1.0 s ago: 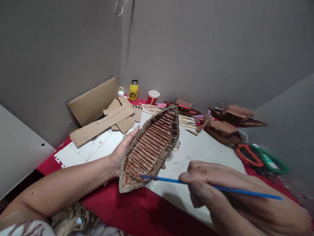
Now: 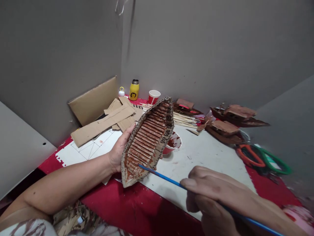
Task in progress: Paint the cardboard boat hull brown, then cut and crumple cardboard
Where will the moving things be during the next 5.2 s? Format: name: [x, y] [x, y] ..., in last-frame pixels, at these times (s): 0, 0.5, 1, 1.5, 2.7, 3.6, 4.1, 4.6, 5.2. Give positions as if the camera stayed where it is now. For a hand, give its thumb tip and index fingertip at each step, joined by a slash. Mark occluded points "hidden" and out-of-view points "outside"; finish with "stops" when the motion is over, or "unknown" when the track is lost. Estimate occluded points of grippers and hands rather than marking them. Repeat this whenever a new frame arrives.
cardboard boat hull: [148, 142] [148, 142] [148, 144] [149, 145] [140, 133] [140, 134] [143, 135] [145, 136] [144, 141]
blue paintbrush: [206, 197] [213, 192] [193, 188] [206, 191] hidden [204, 129] [258, 172] [222, 180] [209, 173]
left hand: [136, 125]/[159, 134] [139, 125]/[166, 133] [138, 127]/[163, 137] [139, 128]/[161, 139] [131, 115]/[152, 127] [131, 117]/[150, 126] [132, 120]/[150, 126] [134, 122]/[147, 129] [138, 127]/[144, 131]
right hand: [189, 191]/[177, 182] [185, 185]/[178, 178] [176, 183]/[167, 180] [182, 185]/[175, 183] unknown

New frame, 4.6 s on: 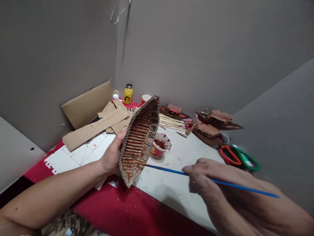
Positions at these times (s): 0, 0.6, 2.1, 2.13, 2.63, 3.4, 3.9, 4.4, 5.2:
cardboard boat hull: [140, 140] [139, 144] [140, 143] [140, 143] [140, 145] [141, 146] [141, 147] [145, 157] [141, 154]
blue paintbrush: [209, 179] [198, 173] [196, 181] [200, 180] [207, 177] [200, 171] [212, 181] [208, 184] [273, 149]
left hand: [129, 126]/[142, 133] [133, 131]/[139, 135] [128, 129]/[137, 135] [128, 130]/[137, 135] [132, 129]/[139, 135] [135, 129]/[143, 134] [133, 127]/[147, 138] [141, 134]/[156, 150] [134, 130]/[155, 148]
right hand: [191, 175]/[184, 180] [183, 167]/[178, 172] [182, 170]/[188, 193] [184, 169]/[187, 189] [186, 167]/[180, 174] [183, 166]/[181, 177] [190, 172]/[184, 182] [190, 178]/[179, 172] [258, 142]/[258, 142]

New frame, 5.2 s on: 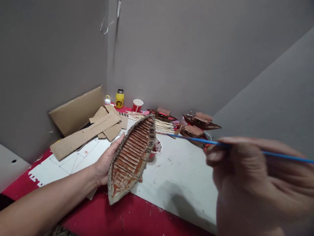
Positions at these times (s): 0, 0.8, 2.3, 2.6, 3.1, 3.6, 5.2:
cardboard boat hull: [133, 158] [128, 147] [135, 155] [136, 157] [136, 158] [136, 159] [135, 157]
blue paintbrush: [235, 147] [170, 136] [158, 154] [156, 152] [163, 146] [160, 145] [187, 184]
left hand: [125, 135]/[146, 152] [121, 132]/[137, 137] [128, 139]/[140, 139] [130, 139]/[144, 142] [131, 139]/[144, 142] [130, 140]/[145, 143] [129, 139]/[141, 146]
right hand: [226, 142]/[225, 142] [168, 133]/[167, 140] [170, 140]/[169, 146] [166, 141]/[165, 147] [172, 136]/[171, 142] [171, 136]/[170, 140] [174, 187]/[169, 180]

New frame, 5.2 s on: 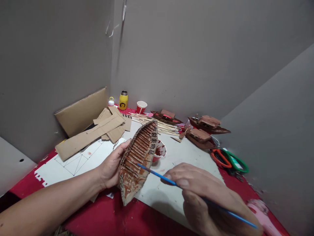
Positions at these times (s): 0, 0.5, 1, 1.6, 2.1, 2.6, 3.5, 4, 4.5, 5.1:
cardboard boat hull: [139, 161] [138, 161] [138, 162] [139, 164] [139, 163] [138, 163] [138, 155] [130, 143] stops
blue paintbrush: [194, 193] [176, 176] [190, 166] [190, 170] [189, 181] [186, 193] [182, 198] [205, 140] [169, 142] [170, 141]
left hand: [132, 142]/[145, 150] [132, 141]/[153, 147] [133, 142]/[150, 147] [135, 142]/[147, 150] [133, 144]/[145, 152] [133, 143]/[146, 153] [129, 142]/[143, 143] [123, 131]/[136, 134] stops
right hand: [179, 195]/[175, 188] [182, 174]/[178, 173] [191, 164]/[190, 162] [185, 167]/[187, 165] [174, 179]/[175, 173] [174, 187]/[170, 186] [168, 197]/[168, 193] [199, 137]/[199, 144] [167, 139]/[166, 145] [168, 139]/[169, 146]

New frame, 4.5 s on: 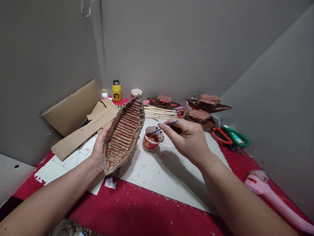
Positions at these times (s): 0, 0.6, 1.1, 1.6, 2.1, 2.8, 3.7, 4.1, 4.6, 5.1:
cardboard boat hull: [125, 134] [125, 135] [124, 136] [126, 139] [132, 147] [132, 146] [132, 146] [130, 145] [128, 142] [128, 143]
blue paintbrush: [164, 128] [165, 127] [178, 122] [186, 116] [152, 145] [149, 152] [150, 146] [148, 152] [150, 155] [150, 152]
left hand: [115, 124]/[128, 124] [115, 125]/[127, 124] [115, 125]/[124, 124] [117, 128]/[127, 128] [123, 132]/[139, 136] [122, 131]/[135, 133] [122, 131]/[138, 134] unknown
right hand: [161, 125]/[161, 131] [162, 125]/[165, 132] [176, 116]/[179, 124] [192, 103]/[196, 115] [162, 132]/[162, 138] [157, 139]/[157, 147] [160, 135]/[159, 141] [156, 139]/[157, 145] [157, 142]/[157, 148] [158, 140]/[158, 145]

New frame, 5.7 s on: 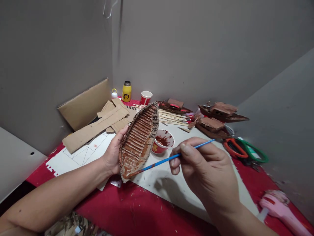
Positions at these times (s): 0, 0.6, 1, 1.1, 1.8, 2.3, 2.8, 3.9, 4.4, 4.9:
blue paintbrush: [171, 158] [170, 160] [179, 150] [172, 156] [177, 151] [187, 142] [180, 145] [175, 162] [179, 163] [199, 164]
right hand: [181, 146]/[179, 152] [181, 147]/[178, 155] [188, 139]/[187, 143] [185, 142]/[184, 146] [191, 140]/[186, 143] [198, 135]/[191, 137] [190, 138]/[185, 141] [183, 158]/[177, 158] [185, 161]/[179, 161] [193, 163]/[187, 162]

